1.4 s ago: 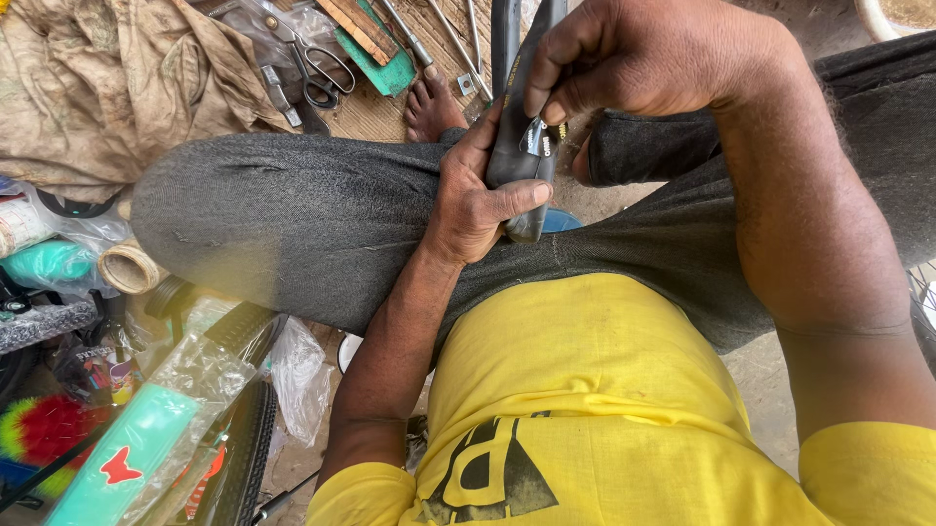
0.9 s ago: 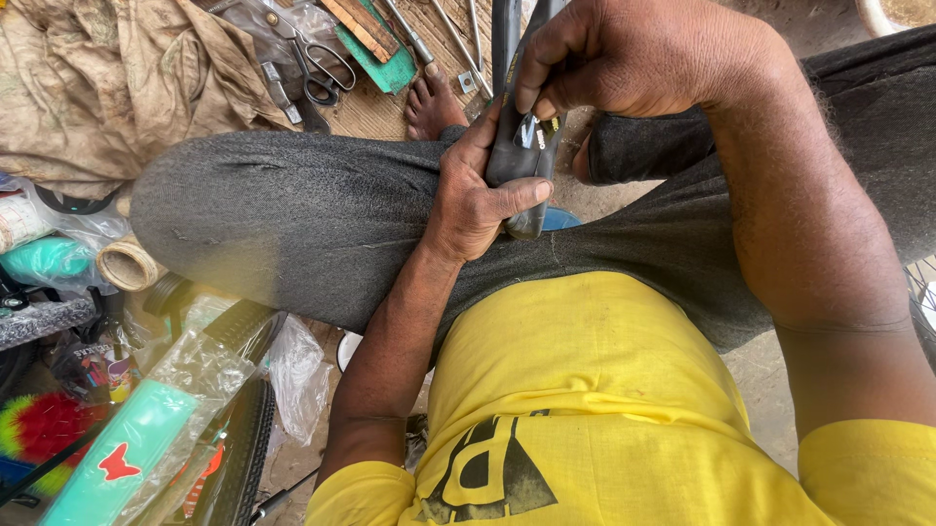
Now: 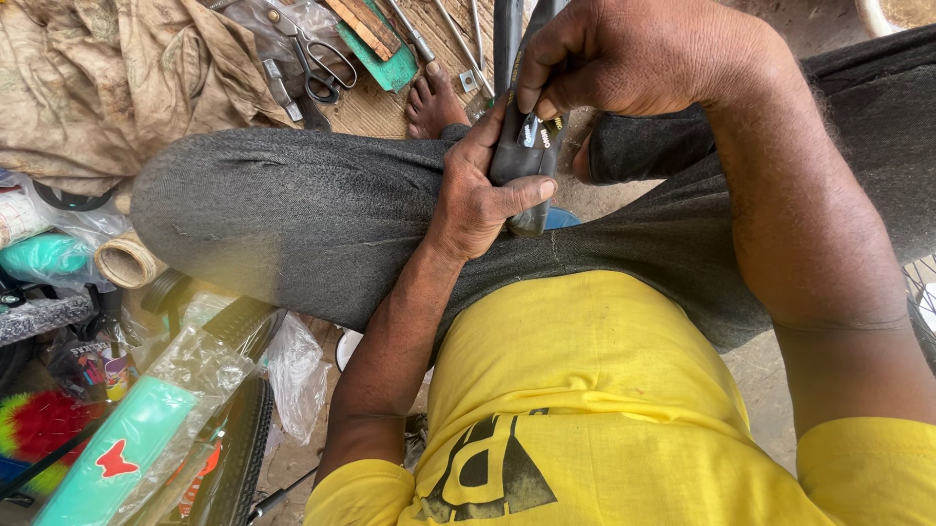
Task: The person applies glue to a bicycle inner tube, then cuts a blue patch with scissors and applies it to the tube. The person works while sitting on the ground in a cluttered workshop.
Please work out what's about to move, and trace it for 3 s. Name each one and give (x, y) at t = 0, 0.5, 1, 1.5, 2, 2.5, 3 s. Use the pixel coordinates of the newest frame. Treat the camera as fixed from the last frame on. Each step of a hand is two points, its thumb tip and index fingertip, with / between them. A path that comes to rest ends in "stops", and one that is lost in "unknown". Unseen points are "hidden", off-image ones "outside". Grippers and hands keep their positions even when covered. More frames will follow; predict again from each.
black bicycle inner tube: (516, 124) (519, 121) (540, 78) (526, 74) (534, 76) (520, 65) (518, 85)
left hand: (549, 188)/(528, 95) (548, 186)/(528, 95) (538, 163)/(521, 96) (533, 123)/(537, 122) (542, 117)/(542, 130) (527, 100)/(521, 117) (523, 126)/(523, 133)
right hand: (540, 111)/(522, 97) (538, 98)/(530, 69) (535, 122)/(536, 110) (525, 149)/(520, 159) (521, 154)/(518, 157) (516, 149)/(522, 145) (540, 97)/(537, 114)

